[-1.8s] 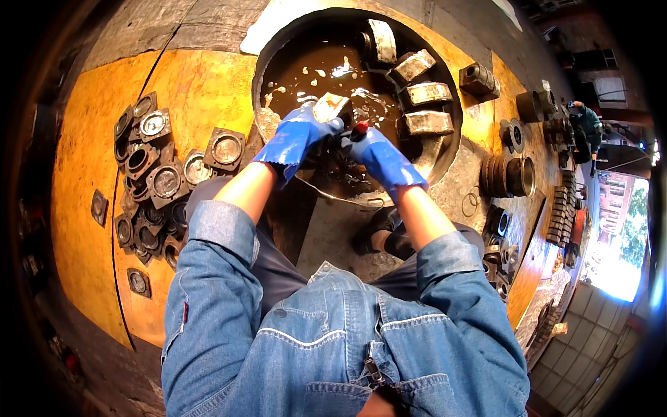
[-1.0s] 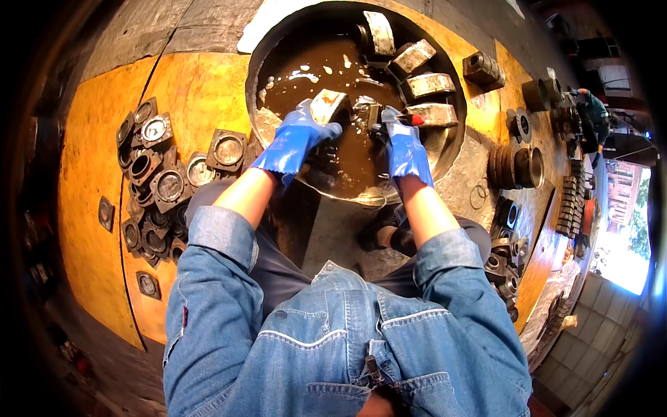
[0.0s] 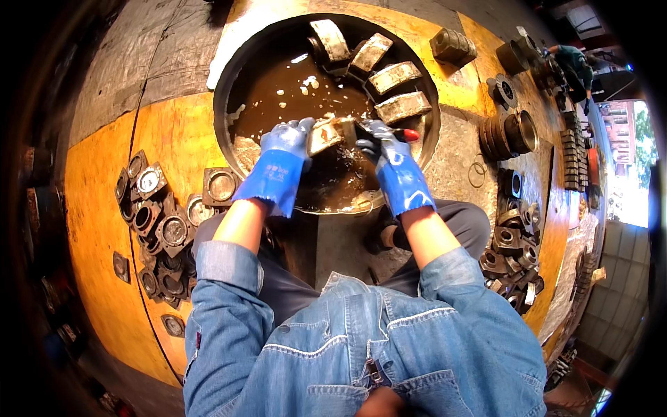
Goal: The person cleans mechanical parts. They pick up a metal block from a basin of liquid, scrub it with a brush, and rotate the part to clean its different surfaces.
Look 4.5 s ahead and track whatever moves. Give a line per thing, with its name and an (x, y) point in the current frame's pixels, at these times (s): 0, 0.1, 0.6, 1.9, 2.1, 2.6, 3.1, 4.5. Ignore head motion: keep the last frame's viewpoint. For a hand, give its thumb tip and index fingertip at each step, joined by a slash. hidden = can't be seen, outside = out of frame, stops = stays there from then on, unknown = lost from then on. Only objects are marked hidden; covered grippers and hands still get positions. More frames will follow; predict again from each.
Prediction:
metal block with round bore: (323, 139) (318, 140) (306, 146) (307, 143) (309, 145) (301, 154) (310, 147) (317, 150)
brush with red-tipped handle: (375, 133) (368, 136) (356, 130) (335, 100) (342, 95) (318, 108) (362, 135) (351, 111)
left hand: (303, 151)/(307, 127) (308, 158)/(303, 127) (291, 115)/(289, 111) (277, 92)/(291, 101) (299, 110)/(315, 119) (321, 172)/(323, 154) (310, 144)/(325, 138) (324, 169)/(305, 165)
right hand: (375, 124)/(367, 124) (366, 127)/(356, 126) (351, 129)/(348, 134) (340, 118)/(340, 103) (343, 107)/(341, 95) (315, 104)/(322, 109) (353, 129)/(346, 130) (351, 111)/(334, 110)

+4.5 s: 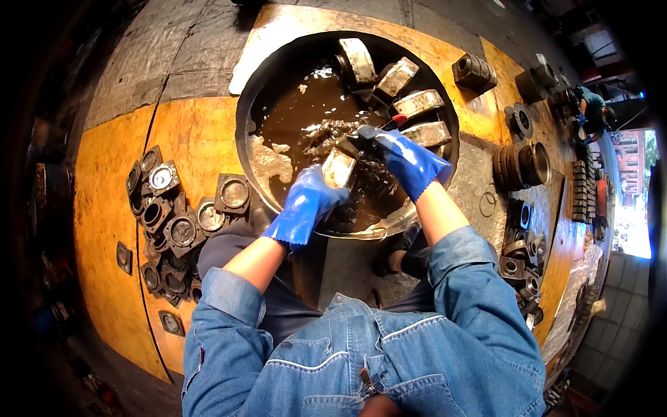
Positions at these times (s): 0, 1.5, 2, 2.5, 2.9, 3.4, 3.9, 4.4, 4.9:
metal block with round bore: (336, 172) (301, 163) (303, 160) (303, 162) (305, 160) (312, 157) (303, 163) stops
brush with red-tipped handle: (373, 136) (350, 136) (346, 143) (336, 191) (339, 165) (358, 153) (332, 172) (336, 190) (332, 160)
left hand: (341, 192)/(322, 185) (275, 163)/(289, 161) (284, 150)/(291, 142) (286, 152)/(291, 144) (292, 140)/(298, 149) (301, 141)/(305, 146) (296, 143)/(302, 151) (290, 145)/(294, 151) (297, 143)/(299, 152)
right hand: (372, 136)/(356, 133) (348, 137)/(343, 139) (341, 147)/(340, 139) (330, 190)/(327, 186) (330, 168)/(328, 163) (353, 146)/(344, 148) (331, 165)/(328, 156) (340, 189)/(322, 179) (330, 168)/(332, 167)

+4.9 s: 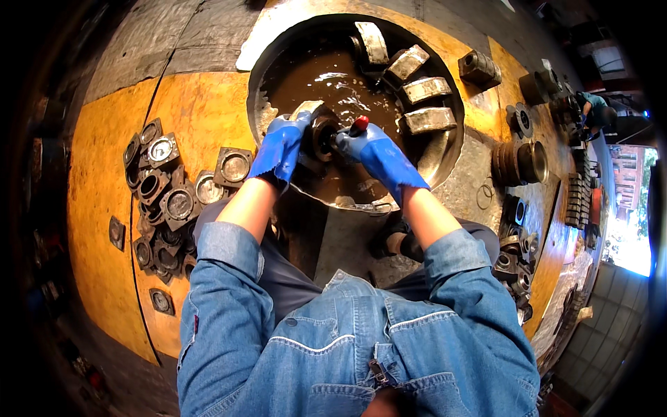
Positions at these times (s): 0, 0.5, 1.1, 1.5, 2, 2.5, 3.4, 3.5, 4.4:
brush with red-tipped handle: (345, 133) (393, 155) (351, 135) (352, 107) (330, 162) (354, 98) (378, 134) (385, 123) (349, 103)
left hand: (314, 111)/(313, 122) (313, 112)/(309, 121) (312, 108)/(312, 120) (300, 111)/(297, 123) (297, 113)/(293, 114) (297, 111)/(299, 119) (316, 104)/(310, 122) (315, 106)/(312, 122) (302, 113)/(303, 123)
right hand: (343, 140)/(343, 141) (391, 147)/(381, 146) (343, 136)/(351, 138) (352, 119)/(346, 116) (327, 164)/(322, 157) (359, 99)/(353, 99) (377, 130)/(375, 130) (383, 120)/(379, 123) (345, 109)/(339, 103)

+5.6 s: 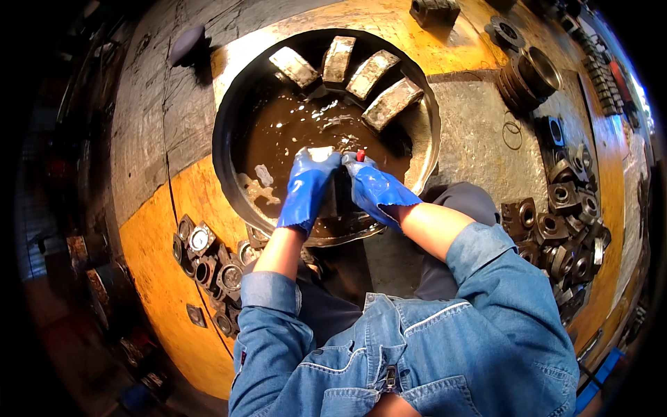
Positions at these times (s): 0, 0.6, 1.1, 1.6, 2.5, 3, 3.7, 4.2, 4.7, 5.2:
metal block with round bore: (329, 175) (332, 161) (309, 179) (318, 174) (314, 174) (306, 171) (300, 187) (310, 182) (301, 189) (312, 175)
brush with red-tipped handle: (354, 162) (371, 148) (334, 183) (357, 148) (337, 154) (368, 156) (325, 164) (341, 153) (326, 170) (347, 138)
left hand: (335, 154)/(319, 159) (345, 178)/(315, 146) (314, 216)/(291, 178) (321, 199)/(300, 164) (330, 193)/(302, 178) (305, 206)/(277, 190) (303, 208)/(276, 196) (315, 204)/(289, 189) (306, 211)/(284, 195) (301, 198)/(283, 187)
right hand: (342, 156)/(338, 155) (364, 150)/(366, 150) (324, 180)/(323, 170) (348, 144)/(347, 141) (328, 157)/(333, 145) (359, 156)/(360, 164) (321, 177)/(324, 169) (336, 140)/(330, 142) (329, 168)/(326, 161) (340, 142)/(342, 142)

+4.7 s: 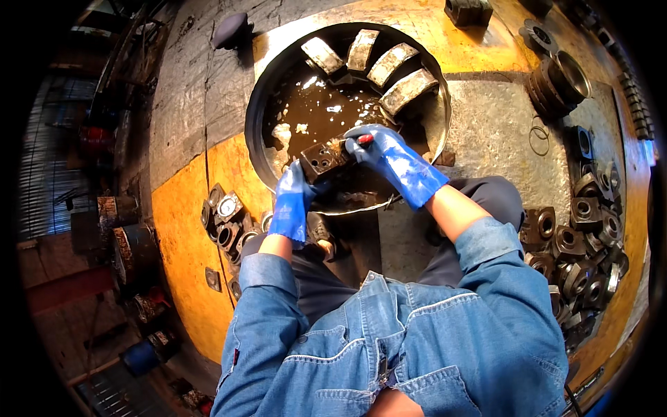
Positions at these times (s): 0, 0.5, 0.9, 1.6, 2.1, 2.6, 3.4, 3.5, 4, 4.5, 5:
metal block with round bore: (327, 160) (339, 149) (337, 152) (334, 154) (336, 150) (339, 150) (333, 152) stops
brush with red-tipped handle: (350, 144) (374, 117) (352, 122) (339, 137) (358, 123) (365, 100) (360, 136) (384, 121) (347, 113) (364, 141) (389, 125)
right hand: (353, 142)/(351, 136) (366, 120)/(369, 121) (346, 128)/(353, 130) (337, 137)/(338, 135) (353, 119)/(359, 117) (366, 110)/(357, 108) (359, 137)/(369, 139) (377, 123)/(387, 126) (336, 121)/(339, 123) (359, 148)/(359, 154) (380, 124)/(377, 126)

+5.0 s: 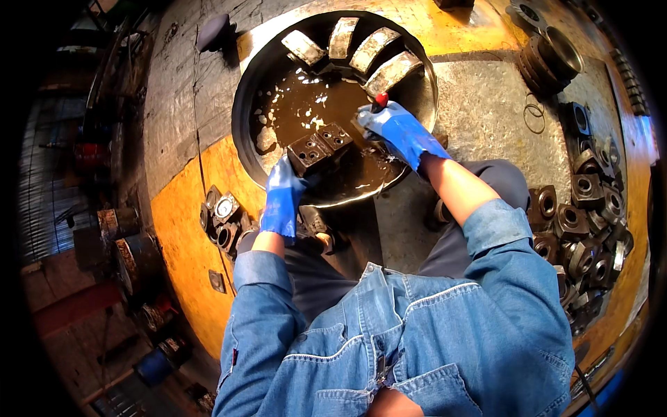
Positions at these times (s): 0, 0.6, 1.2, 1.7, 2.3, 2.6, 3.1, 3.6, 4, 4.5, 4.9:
metal block with round bore: (319, 148) (315, 153) (317, 151) (314, 160) (314, 153) (319, 147) (321, 147) (327, 140) (325, 134) (326, 143) (335, 138)
brush with red-tipped handle: (370, 115) (346, 127) (327, 123) (314, 149) (320, 132) (365, 122) (357, 116) (388, 113) (400, 107) (417, 99) (417, 99)
left hand: (312, 176)/(293, 160) (315, 178)/(295, 165) (321, 171)/(303, 156) (320, 173)/(301, 157) (314, 175)/(295, 160) (317, 175)/(295, 159) (317, 176)/(294, 159) (324, 164)/(297, 147) (337, 147)/(339, 145) (324, 150)/(318, 159) (330, 137)/(338, 148)
right hand: (360, 115)/(359, 118) (341, 130)/(337, 130) (323, 131)/(312, 122) (310, 152)/(301, 142) (320, 139)/(314, 134) (361, 122)/(366, 125) (352, 123)/(347, 117) (374, 116)/(385, 115) (371, 121)/(370, 118) (344, 180)/(347, 172) (354, 162)/(349, 161)

